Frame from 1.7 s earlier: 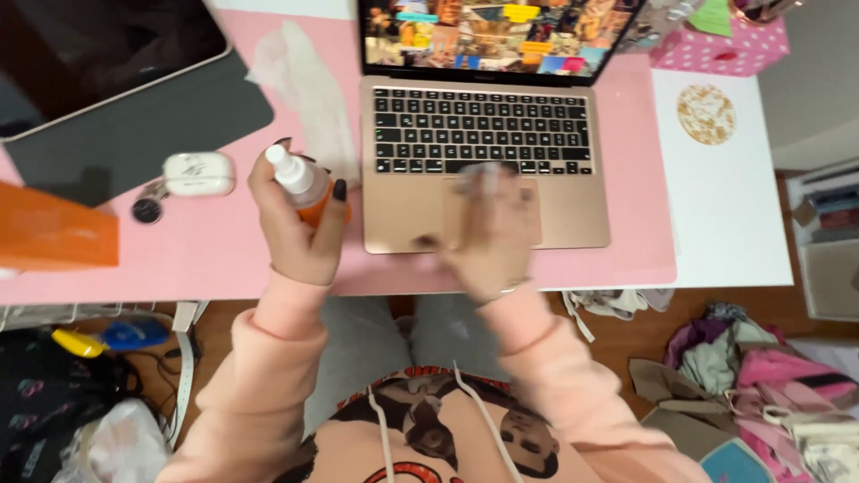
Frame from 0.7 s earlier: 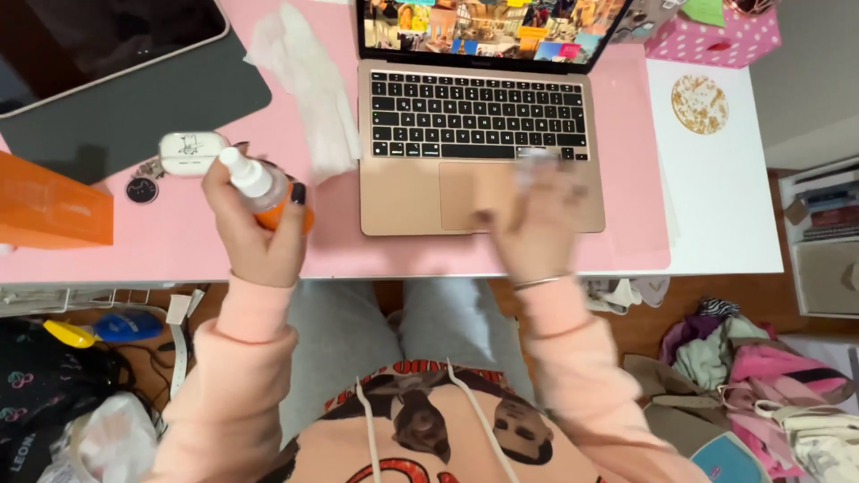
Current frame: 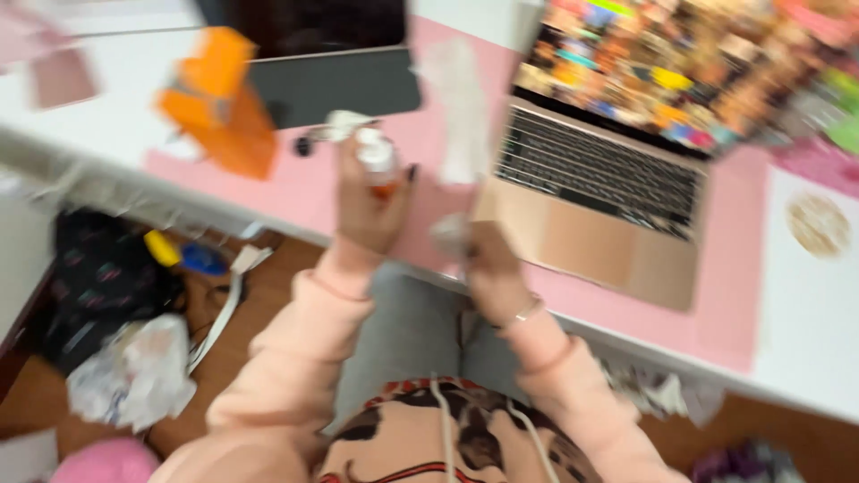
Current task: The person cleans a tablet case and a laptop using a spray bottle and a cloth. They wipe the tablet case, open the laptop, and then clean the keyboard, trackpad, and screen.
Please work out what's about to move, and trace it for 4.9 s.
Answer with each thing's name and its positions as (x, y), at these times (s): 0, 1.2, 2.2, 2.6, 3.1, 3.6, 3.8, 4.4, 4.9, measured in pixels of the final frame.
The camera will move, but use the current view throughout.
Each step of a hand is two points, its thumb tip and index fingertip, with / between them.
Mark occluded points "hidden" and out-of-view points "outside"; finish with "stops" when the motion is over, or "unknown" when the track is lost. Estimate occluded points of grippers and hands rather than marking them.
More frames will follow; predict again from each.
crumpled pale grey wipe: (450, 233) (424, 145) stops
white and grey cleaning brush: hidden (212, 134) (331, 273) (491, 256) (526, 149) (514, 156) (517, 179) (545, 138) (586, 140)
left hand: (410, 171)/(376, 136) (219, 120)/(186, 114) (341, 283)/(330, 234) (497, 255)/(486, 204) (534, 166)/(544, 131) (518, 174)/(515, 128) (520, 188)/(523, 147) (539, 167)/(557, 133) (572, 177)/(598, 150)
right hand: (461, 251)/(446, 233) (252, 244)/(230, 235) (357, 285)/(329, 242) (498, 297)/(518, 260) (662, 287)/(656, 275) (661, 294)/(661, 279) (655, 296)/(656, 280) stops

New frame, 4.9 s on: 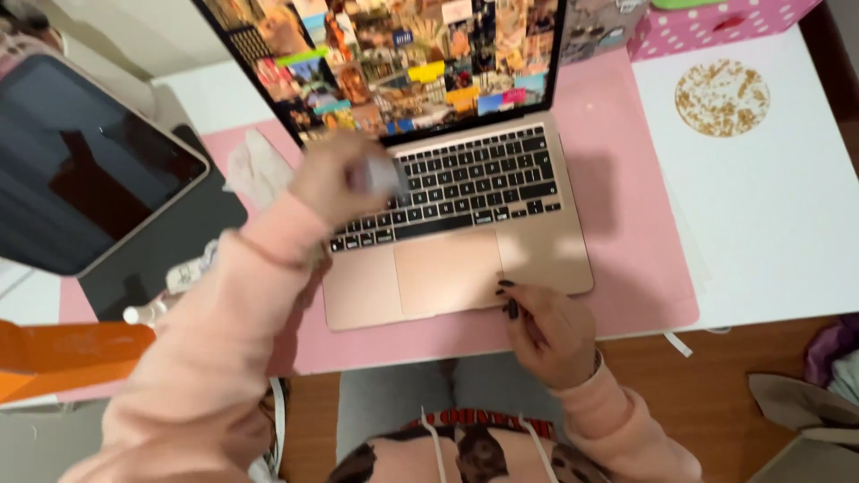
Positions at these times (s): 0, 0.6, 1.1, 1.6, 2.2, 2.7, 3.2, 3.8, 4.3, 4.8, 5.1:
white and grey cleaning brush: (380, 174) (443, 203) (478, 207) (557, 197) (584, 190) (383, 215) (343, 225) (460, 179) (385, 184) (305, 189) (328, 178)
left hand: (392, 214)/(397, 177) (442, 207)/(451, 171) (473, 199)/(486, 177) (529, 216)/(577, 184) (524, 195)/(587, 193) (391, 227)/(408, 211) (329, 232)/(365, 221) (434, 181)/(473, 174) (469, 158)/(516, 156) (290, 207)/(342, 178) (471, 137)/(522, 130)
right hand: (513, 306)/(502, 288) (508, 309)/(497, 291) (517, 313)/(502, 295) (514, 315)/(499, 296) (498, 318)/(486, 298) (493, 324)/(483, 307) (505, 321)/(486, 307) stops

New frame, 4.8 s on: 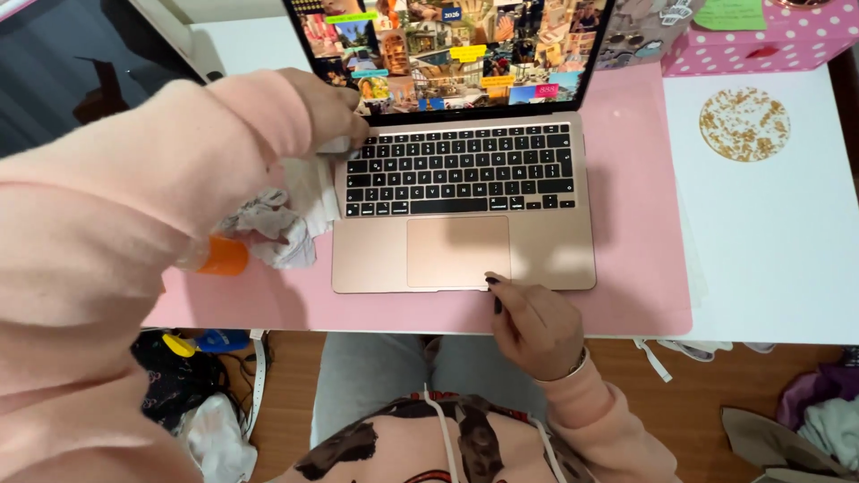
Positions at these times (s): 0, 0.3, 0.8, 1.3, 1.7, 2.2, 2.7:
white and grey cleaning brush: (337, 144) (360, 138) (396, 129) (395, 117) (395, 105) (395, 89) (418, 138)
left hand: (321, 158)/(373, 141) (503, 120)/(554, 122) (360, 132)/(416, 126) (458, 118)/(503, 108) (470, 129)/(520, 105) (368, 106)/(392, 46) (405, 161)/(413, 111)
right hand: (513, 299)/(494, 282) (515, 301)/(499, 286) (513, 301)/(496, 286) (514, 301)/(497, 286) (516, 304)/(500, 289) (511, 290)/(506, 266) (439, 159)/(426, 108)

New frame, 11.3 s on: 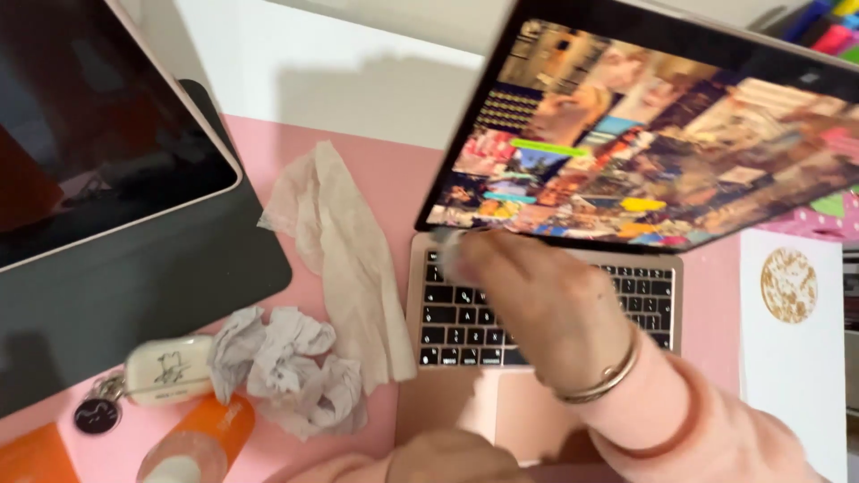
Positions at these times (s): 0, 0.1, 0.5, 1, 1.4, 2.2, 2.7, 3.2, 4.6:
crumpled pale grey wipe: (289, 365) (289, 365) (289, 365) (289, 365) (289, 365) (289, 365) (289, 365) (289, 365) (339, 442)
white and grey cleaning brush: (454, 255) (527, 258) (549, 282) (748, 343) (671, 457) outside (516, 458) (623, 389) (720, 346)
right hand: (479, 265)/(458, 260) (549, 269)/(526, 249) (556, 315)/(552, 299) (755, 361)/(801, 339) outside outside outside (636, 431)/(670, 424) (589, 326)/(626, 285)

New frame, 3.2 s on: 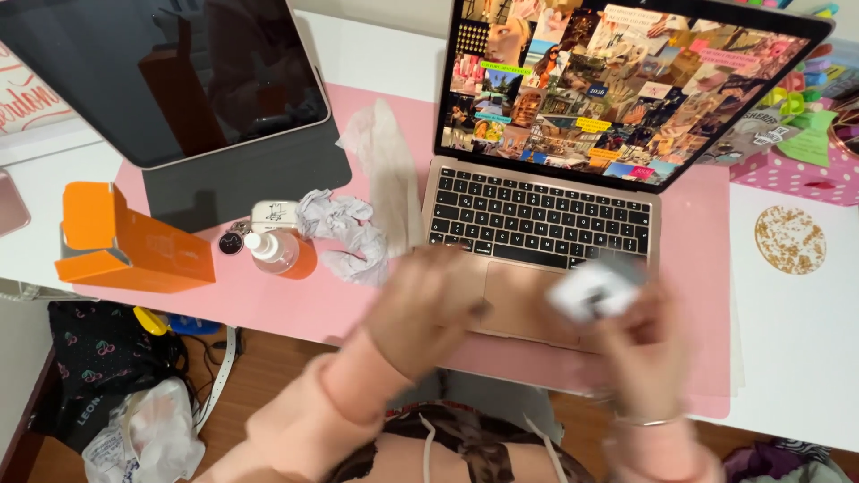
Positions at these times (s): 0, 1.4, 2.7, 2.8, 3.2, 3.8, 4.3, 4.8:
orange spray bottle with white nozzle: (281, 252) (281, 252) (281, 252) (281, 252) (262, 239) (456, 190) (565, 159) (469, 176)
crumpled pale grey wipe: (342, 232) (358, 238) (332, 206) (337, 214) (349, 213) stops
long off-white cloth: (384, 168) (384, 168) (384, 168) (384, 168) (407, 187) (647, 303) (650, 326) (635, 328)
white and grey cleaning brush: (596, 290) (698, 269) stops
left hand: (482, 307)/(469, 258) (352, 220)/(321, 204) (380, 260)/(370, 230) (366, 278)/(360, 274) (295, 229)/(201, 211) (479, 203)/(460, 124) (565, 146)/(600, 110) (469, 172)/(492, 142)
right hand: (598, 312)/(629, 307) (569, 238)/(602, 207) (405, 261)/(397, 212) (389, 259)/(383, 214) (441, 179)/(431, 157) (689, 324)/(671, 281) (691, 344)/(679, 316) (674, 345)/(666, 315)

